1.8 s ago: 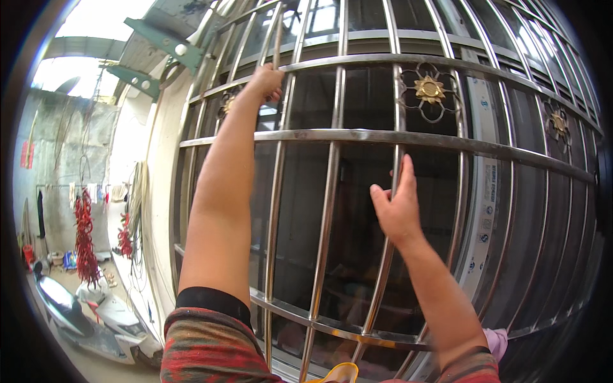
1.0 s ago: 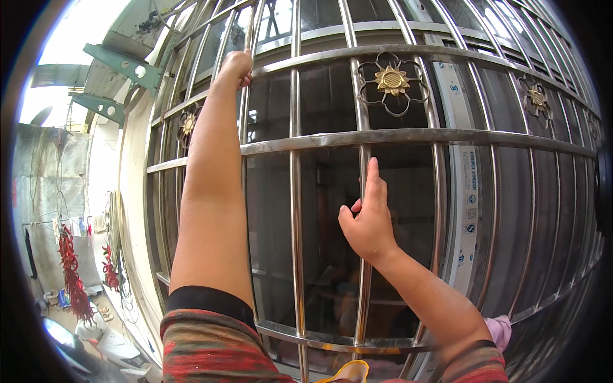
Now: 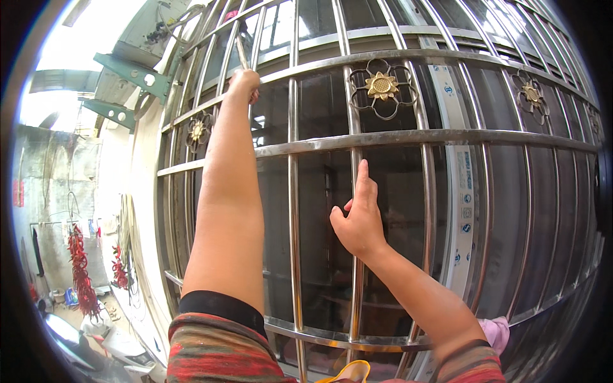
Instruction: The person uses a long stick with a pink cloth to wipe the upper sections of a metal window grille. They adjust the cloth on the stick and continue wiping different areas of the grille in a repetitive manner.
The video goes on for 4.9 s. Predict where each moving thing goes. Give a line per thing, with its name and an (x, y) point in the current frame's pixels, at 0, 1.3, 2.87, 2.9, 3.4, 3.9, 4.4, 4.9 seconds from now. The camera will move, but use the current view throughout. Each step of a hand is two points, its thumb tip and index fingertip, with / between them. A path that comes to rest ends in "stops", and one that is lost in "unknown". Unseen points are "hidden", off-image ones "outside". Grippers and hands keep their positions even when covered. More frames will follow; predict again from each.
long wooden stick with pink cloth: (241, 53) (232, 102) (210, 178) (208, 181) (134, 172) (50, 152) (111, 173) (235, 144)
left hand: (250, 81)/(255, 85) (219, 180)/(223, 189) (228, 363)/(228, 338) (229, 369)/(227, 345) outside outside outside/(220, 380) (286, 356)/(290, 327)
right hand: (339, 210)/(369, 163) (330, 209)/(357, 164) (335, 207)/(355, 161) (335, 207)/(355, 161) (331, 208)/(352, 162) (326, 207)/(349, 162) (318, 202)/(318, 190) (323, 193)/(314, 194)

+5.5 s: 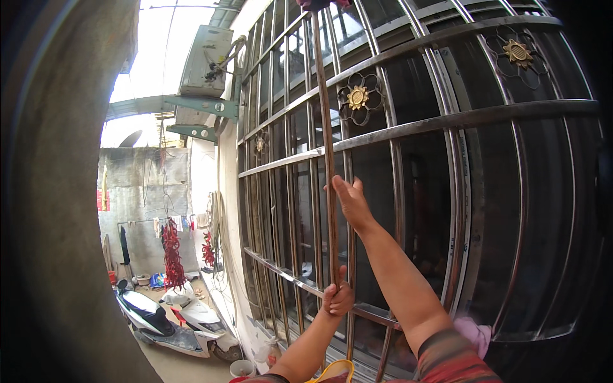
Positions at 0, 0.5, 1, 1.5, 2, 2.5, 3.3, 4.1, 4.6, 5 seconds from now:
long wooden stick with pink cloth: (328, 144) (341, 153) (326, 147) (246, 176) (229, 199) (230, 209) (235, 187) (240, 165) (243, 124) (241, 127)
left hand: (331, 286)/(342, 266) (342, 279)/(352, 268) (327, 283)/(324, 267) (247, 315)/(245, 298) (234, 310)/(234, 299) (238, 297)/(238, 288) (234, 263)/(237, 255) (236, 203)/(240, 199) (240, 143)/(242, 148) (235, 158)/(239, 157)
right hand: (339, 177)/(328, 188) (333, 185)/(332, 202) (341, 180)/(335, 196) (344, 178)/(338, 194) (340, 182)/(340, 194) (337, 187)/(342, 194) (340, 187)/(346, 192) (341, 191)/(348, 194) (339, 200)/(346, 195) (347, 193)/(365, 165)

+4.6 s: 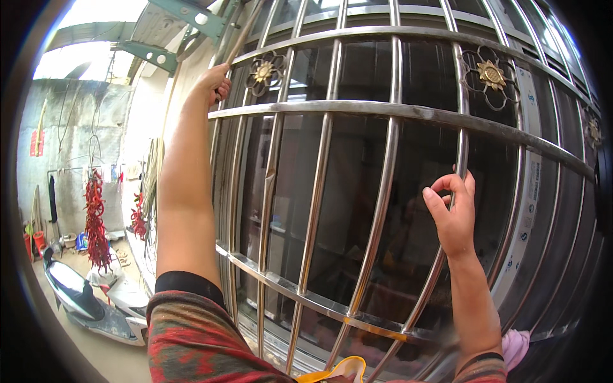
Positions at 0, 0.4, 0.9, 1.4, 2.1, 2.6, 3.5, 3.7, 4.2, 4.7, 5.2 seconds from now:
long wooden stick with pink cloth: (243, 36) (239, 41) (252, 23) (247, 26) (256, 16) (245, 32) (202, 76) (200, 85) (187, 90) (176, 123) (232, 34)
left hand: (227, 64)/(228, 73) (213, 85)/(217, 86) (238, 54)/(243, 58) (235, 64)/(233, 54) (244, 46)/(245, 35) (223, 72)/(225, 62) (148, 174)/(150, 154) (144, 182)/(147, 163) (144, 172)/(146, 153) (132, 222)/(133, 202) (198, 91)/(199, 81)
right hand: (428, 194)/(438, 190) (444, 187)/(466, 156) (435, 196)/(470, 156) (436, 199)/(471, 158) (436, 205)/(473, 160) (438, 203)/(473, 159) (437, 197)/(468, 155) unknown

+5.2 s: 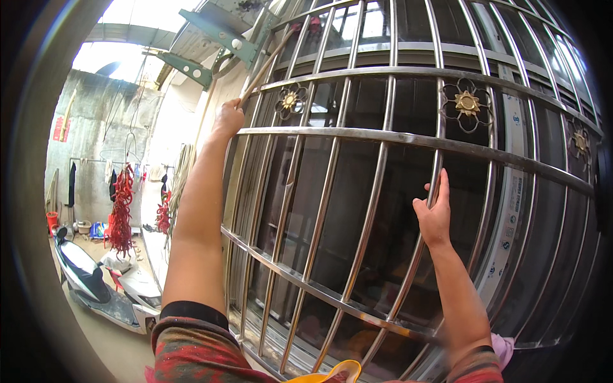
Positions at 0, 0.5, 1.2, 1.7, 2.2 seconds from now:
long wooden stick with pink cloth: (265, 67) (236, 112) (236, 107) (247, 106) (271, 79)
left hand: (237, 111)/(238, 103) (197, 179)/(198, 162) (202, 171)/(202, 158) (214, 172)/(213, 157) (246, 132)/(245, 119)

